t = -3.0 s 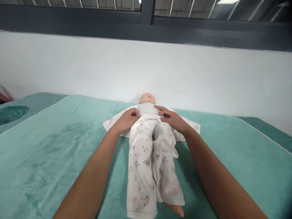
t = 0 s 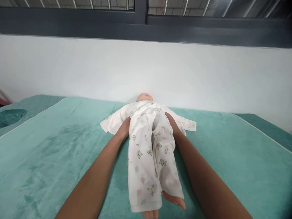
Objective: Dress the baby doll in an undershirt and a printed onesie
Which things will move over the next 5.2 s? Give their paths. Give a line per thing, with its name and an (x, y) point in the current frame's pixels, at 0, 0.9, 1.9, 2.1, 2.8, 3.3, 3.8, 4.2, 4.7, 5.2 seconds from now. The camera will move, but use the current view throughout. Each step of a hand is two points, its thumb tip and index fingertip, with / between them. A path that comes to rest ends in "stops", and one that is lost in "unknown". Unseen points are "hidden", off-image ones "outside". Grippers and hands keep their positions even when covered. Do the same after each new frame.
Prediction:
white printed baby pants: (151, 151) (150, 148) (151, 149) (150, 149) (147, 151) (145, 154) (143, 160) (144, 154) (145, 155) (147, 158)
left hand: (140, 122)/(140, 119) (136, 118)/(136, 117) (128, 113)/(128, 117) (127, 113)/(126, 117) (129, 140)/(132, 140) (134, 209)/(135, 196) (124, 216)/(130, 205) outside/(147, 206) (154, 212)/(158, 214) outside
right hand: (160, 119)/(159, 117) (163, 116)/(162, 115) (142, 100)/(145, 101) (141, 103)/(144, 105) (170, 159)/(168, 152) (145, 204)/(137, 207) outside (170, 204)/(166, 193) outside outside

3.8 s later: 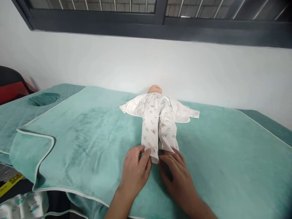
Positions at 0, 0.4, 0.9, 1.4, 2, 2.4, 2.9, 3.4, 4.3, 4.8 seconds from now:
white printed baby pants: (159, 127) (159, 124) (160, 123) (161, 126) (160, 131) (161, 135) (161, 137) (160, 134) stops
left hand: (146, 157)/(151, 150) (161, 160)/(162, 150) (167, 155)/(169, 157) (164, 161)/(170, 161) (146, 106)/(146, 106) (147, 103)/(146, 102) (145, 106)/(145, 109) (139, 105)/(139, 108) (147, 105)/(147, 108) (145, 106)/(145, 106)
right hand: (164, 167)/(157, 161) (176, 156)/(174, 150) (185, 160)/(182, 160) (190, 168)/(188, 171) (165, 98)/(164, 97) (148, 97)/(151, 97) (143, 97)/(145, 96) (144, 94)/(146, 96) (155, 92)/(158, 92) (148, 94)/(152, 96)

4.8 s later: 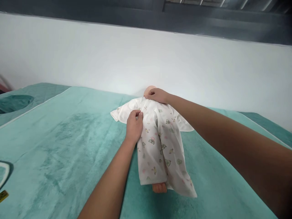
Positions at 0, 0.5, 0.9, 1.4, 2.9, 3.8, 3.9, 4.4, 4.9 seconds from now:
white printed long-sleeved baby top: (152, 109) (152, 109) (152, 109) (152, 109) (155, 112) (155, 114) (155, 115) stops
left hand: (142, 113)/(142, 112) (139, 114)/(140, 114) (153, 118)/(151, 117) (150, 116)/(150, 120) (140, 127)/(142, 125) (136, 134)/(141, 137) (136, 134)/(140, 137) (133, 136)/(137, 135) (137, 127)/(138, 130)
right hand: (145, 97)/(150, 99) (143, 97)/(145, 98) (150, 100)/(150, 95) (168, 183)/(163, 175) (204, 183)/(201, 184) (183, 136)/(177, 140) (185, 138)/(179, 142) (200, 141)/(193, 143) (190, 130)/(187, 133)

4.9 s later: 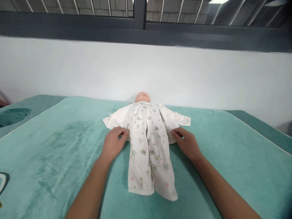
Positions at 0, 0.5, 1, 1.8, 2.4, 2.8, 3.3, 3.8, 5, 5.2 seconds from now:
left hand: (125, 131)/(127, 134) (113, 120)/(112, 120) (153, 120)/(150, 126) (141, 98)/(144, 98) (143, 96)/(145, 98) (145, 100)/(147, 101) (145, 99)/(145, 99) (145, 99)/(146, 98) (141, 108)/(147, 105) (140, 111)/(144, 107)
right hand: (174, 131)/(172, 133) (172, 111)/(173, 113) (164, 109)/(161, 119) (156, 102)/(155, 103) (150, 95)/(149, 99) (149, 96)/(148, 99) (147, 97)/(145, 100) (144, 101)/(143, 102) (147, 114)/(144, 110) (147, 114)/(147, 110)

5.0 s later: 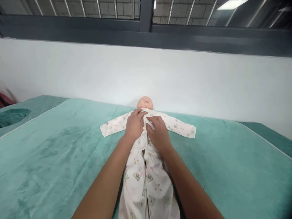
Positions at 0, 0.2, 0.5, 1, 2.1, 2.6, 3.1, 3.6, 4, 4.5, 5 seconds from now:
left hand: (142, 118)/(148, 113) (141, 121)/(145, 117) (141, 116)/(144, 115) (144, 116)/(146, 116) (141, 119)/(148, 117) (146, 129)/(148, 127) (138, 124)/(140, 125) (141, 124)/(142, 125) (143, 122)/(145, 123) (147, 123)/(148, 125) (147, 124)/(147, 125)
right hand: (148, 125)/(146, 120) (148, 126)/(149, 120) (148, 119)/(149, 121) (150, 117)/(148, 116) (150, 121)/(149, 125) (152, 128)/(152, 132) (147, 131)/(150, 131) (152, 130)/(154, 133) (154, 125)/(156, 126) (151, 128)/(150, 125) (148, 128)/(150, 125)

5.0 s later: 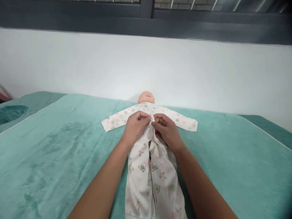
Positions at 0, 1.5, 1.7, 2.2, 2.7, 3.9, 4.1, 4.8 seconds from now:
left hand: (151, 117)/(150, 118) (142, 119)/(151, 114) (143, 120)/(151, 116) (142, 122)/(152, 114) (142, 123)/(151, 112) (131, 120)/(132, 113) (111, 126)/(112, 116) (98, 126)/(101, 117)
right hand: (152, 122)/(154, 119) (152, 120)/(152, 120) (153, 119)/(152, 120) (157, 120)/(153, 113) (153, 120)/(149, 112) (166, 120)/(166, 112) (186, 126)/(186, 121) (198, 122)/(199, 120)

